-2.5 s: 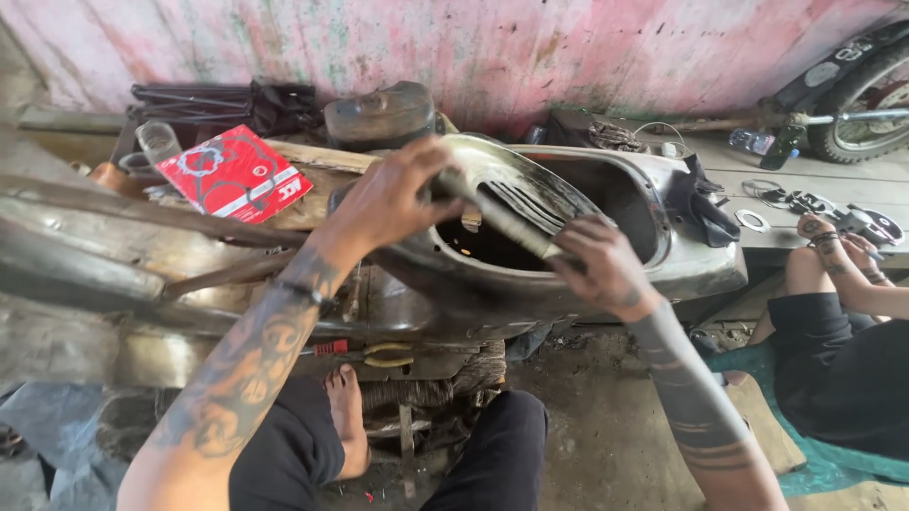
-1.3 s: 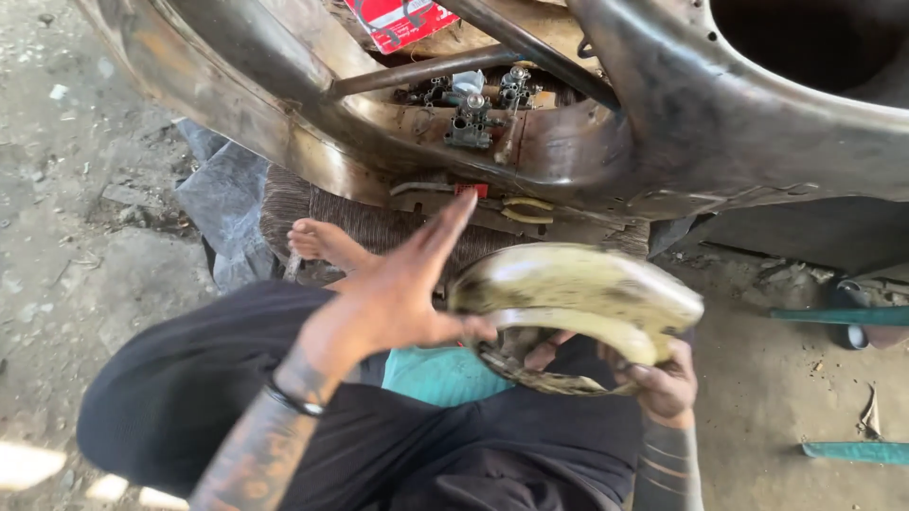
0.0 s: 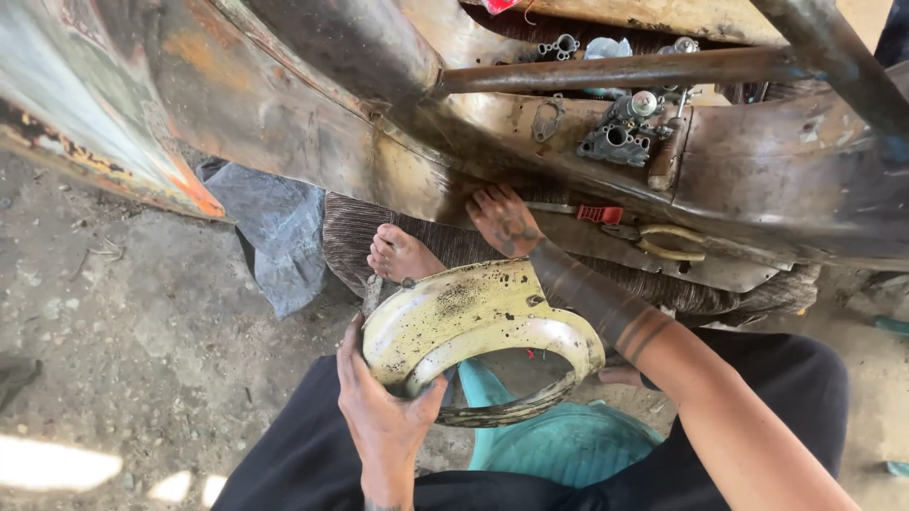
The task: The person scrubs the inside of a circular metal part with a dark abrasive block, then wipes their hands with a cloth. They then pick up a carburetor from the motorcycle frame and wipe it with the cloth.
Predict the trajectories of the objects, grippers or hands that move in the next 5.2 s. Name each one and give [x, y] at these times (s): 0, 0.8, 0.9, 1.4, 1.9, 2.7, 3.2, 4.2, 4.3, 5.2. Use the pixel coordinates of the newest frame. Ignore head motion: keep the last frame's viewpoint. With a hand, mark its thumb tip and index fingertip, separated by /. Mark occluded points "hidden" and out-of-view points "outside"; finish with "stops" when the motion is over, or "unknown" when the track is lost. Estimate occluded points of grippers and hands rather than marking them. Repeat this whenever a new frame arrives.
cream circular metal fan cover: [480, 338] [533, 385] [563, 415] outside outside outside outside outside outside outside
small dark metal clip: hidden [696, 351] [768, 442] outside outside outside outside outside outside outside
left hand: [440, 371]/[354, 321] [482, 417]/[391, 350] [506, 439]/[423, 359] outside outside outside outside outside outside outside
right hand: [476, 216]/[479, 218] [705, 361]/[711, 339] [775, 448]/[788, 427] outside outside outside outside outside outside outside

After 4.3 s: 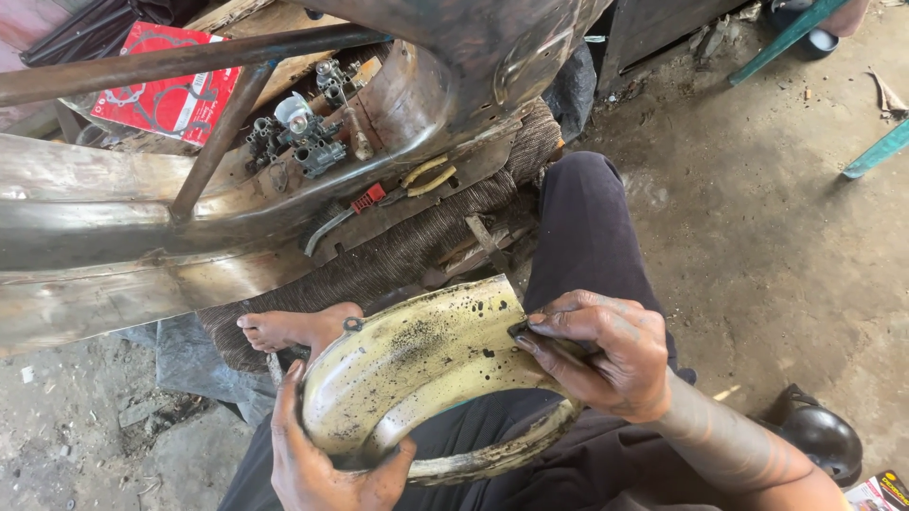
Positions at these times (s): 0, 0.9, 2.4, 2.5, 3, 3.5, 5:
cream circular metal fan cover: [433, 376] [434, 384] [424, 366] [418, 365] [397, 402] [395, 404] [414, 417]
small dark metal clip: [518, 329] [527, 340] [475, 307] [470, 304] [435, 334] [435, 343] [508, 341]
left hand: [404, 441]/[290, 368] [401, 437]/[288, 379] [381, 415]/[270, 370] [376, 414]/[267, 370] [357, 430]/[274, 372] [357, 444]/[271, 386] [407, 466]/[273, 422]
right hand: [524, 342]/[547, 332] [528, 355]/[541, 339] [555, 309]/[519, 251] [556, 327]/[520, 268] [484, 448]/[467, 318] [494, 432]/[449, 328] [505, 359]/[532, 337]

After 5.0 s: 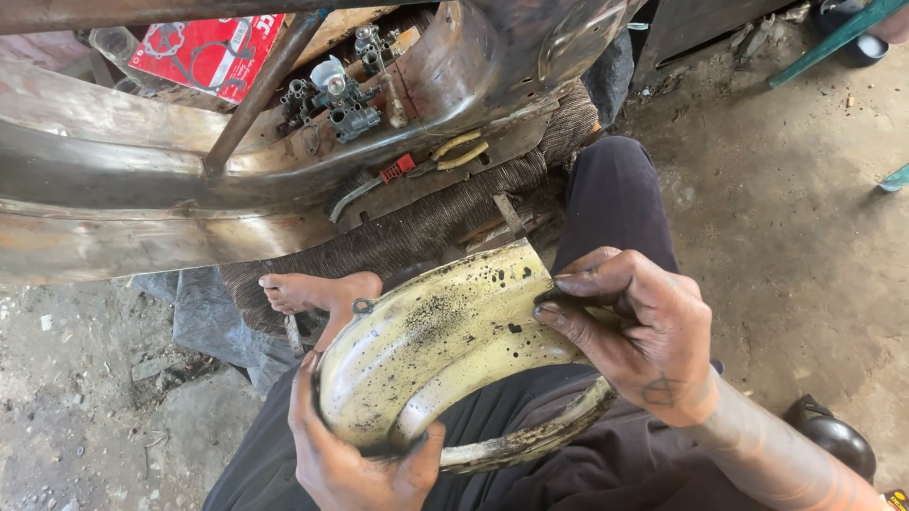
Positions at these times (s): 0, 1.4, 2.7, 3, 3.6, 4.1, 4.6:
cream circular metal fan cover: [454, 358] [373, 261] outside outside [335, 7] stops
left hand: [433, 416]/[304, 362] [330, 241]/[269, 241] [320, 257]/[312, 245] [319, 257]/[316, 247] [352, 266]/[338, 250] [390, 258]/[375, 242] [396, 276]/[379, 220]
right hand: [542, 316]/[572, 296] [489, 215]/[487, 207] outside [376, 1]/[374, 13] [453, 122]/[447, 100] outside outside

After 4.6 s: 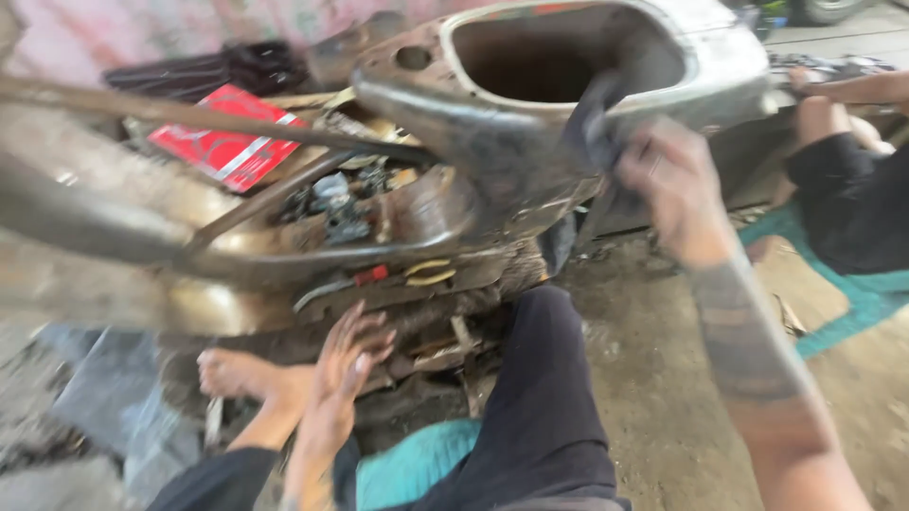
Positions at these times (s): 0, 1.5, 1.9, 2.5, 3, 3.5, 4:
dark gray cloth: [599, 135] [368, 399] [441, 275] [405, 343] [405, 378] [434, 364] [450, 335]
left hand: [368, 356]/[361, 305] [328, 380]/[390, 338] [328, 390]/[403, 332] [358, 414]/[396, 338] [381, 415]/[402, 333] [386, 424]/[415, 338] [418, 392]/[417, 337]
right hand: [628, 174]/[624, 169] [375, 411]/[366, 397] [440, 282]/[439, 277] [406, 333]/[398, 330] [404, 381]/[396, 376] [449, 367]/[441, 361] [456, 312]/[452, 308]

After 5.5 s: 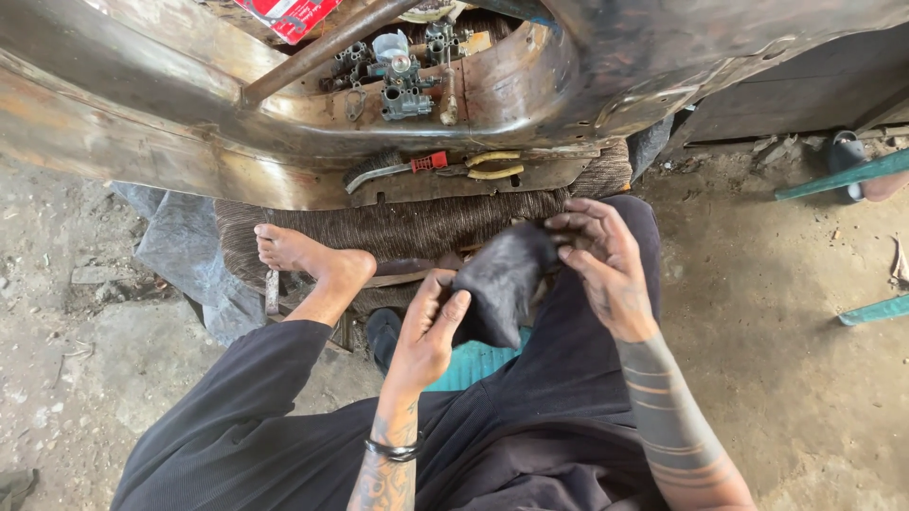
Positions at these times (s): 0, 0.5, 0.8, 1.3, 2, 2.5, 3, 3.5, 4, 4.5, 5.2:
dark gray cloth: [503, 281] [487, 277] [495, 283] [487, 303] [495, 299] [474, 313] [527, 233] [493, 308] [567, 248] [502, 259] [525, 244]
left hand: [459, 300]/[471, 294] [487, 331]/[465, 324] [483, 311]/[457, 266] [451, 285]/[424, 237] [475, 293]/[477, 292] [488, 335]/[487, 262] [496, 342]/[503, 250] [488, 347]/[479, 252] [494, 345]/[495, 256] [501, 359]/[511, 268] [368, 286]/[444, 232]
right hand: [558, 254]/[566, 206] [513, 286]/[527, 264] [517, 299]/[532, 281] [495, 303]/[505, 244] [501, 310]/[504, 269] [483, 340]/[456, 323] [548, 232]/[524, 214] [511, 319]/[481, 303] [577, 281]/[570, 233] [522, 267]/[498, 241] [517, 248]/[516, 226]

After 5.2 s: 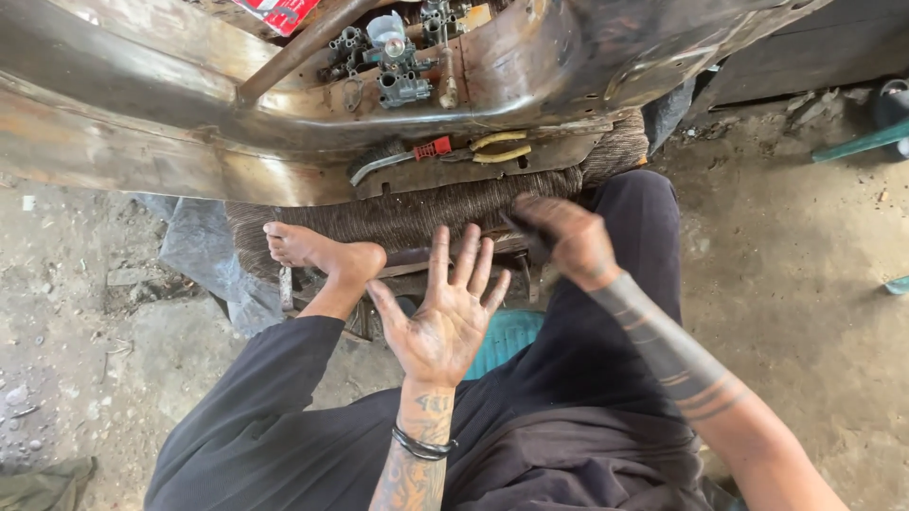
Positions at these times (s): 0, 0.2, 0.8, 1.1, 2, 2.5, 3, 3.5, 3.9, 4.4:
dark gray cloth: [528, 230] [552, 211] [530, 243] [415, 347] [432, 331] [407, 264] [461, 329] [394, 307] [434, 332] [407, 282]
left hand: [365, 283]/[442, 223] [347, 294]/[396, 235] [337, 287]/[394, 231] [362, 281]/[421, 233] [356, 287]/[438, 240] [393, 277]/[450, 242] [387, 294]/[465, 251] [382, 302]/[407, 265] [414, 284]/[475, 249] [418, 286]/[472, 261]
right hand: [520, 235]/[519, 211] [551, 244]/[529, 214] [533, 228]/[517, 209] [445, 371]/[402, 348] [460, 372]/[420, 343] [451, 275]/[411, 240] [490, 389]/[455, 369] [453, 289]/[419, 264] [464, 372]/[427, 355] [469, 323]/[428, 295]

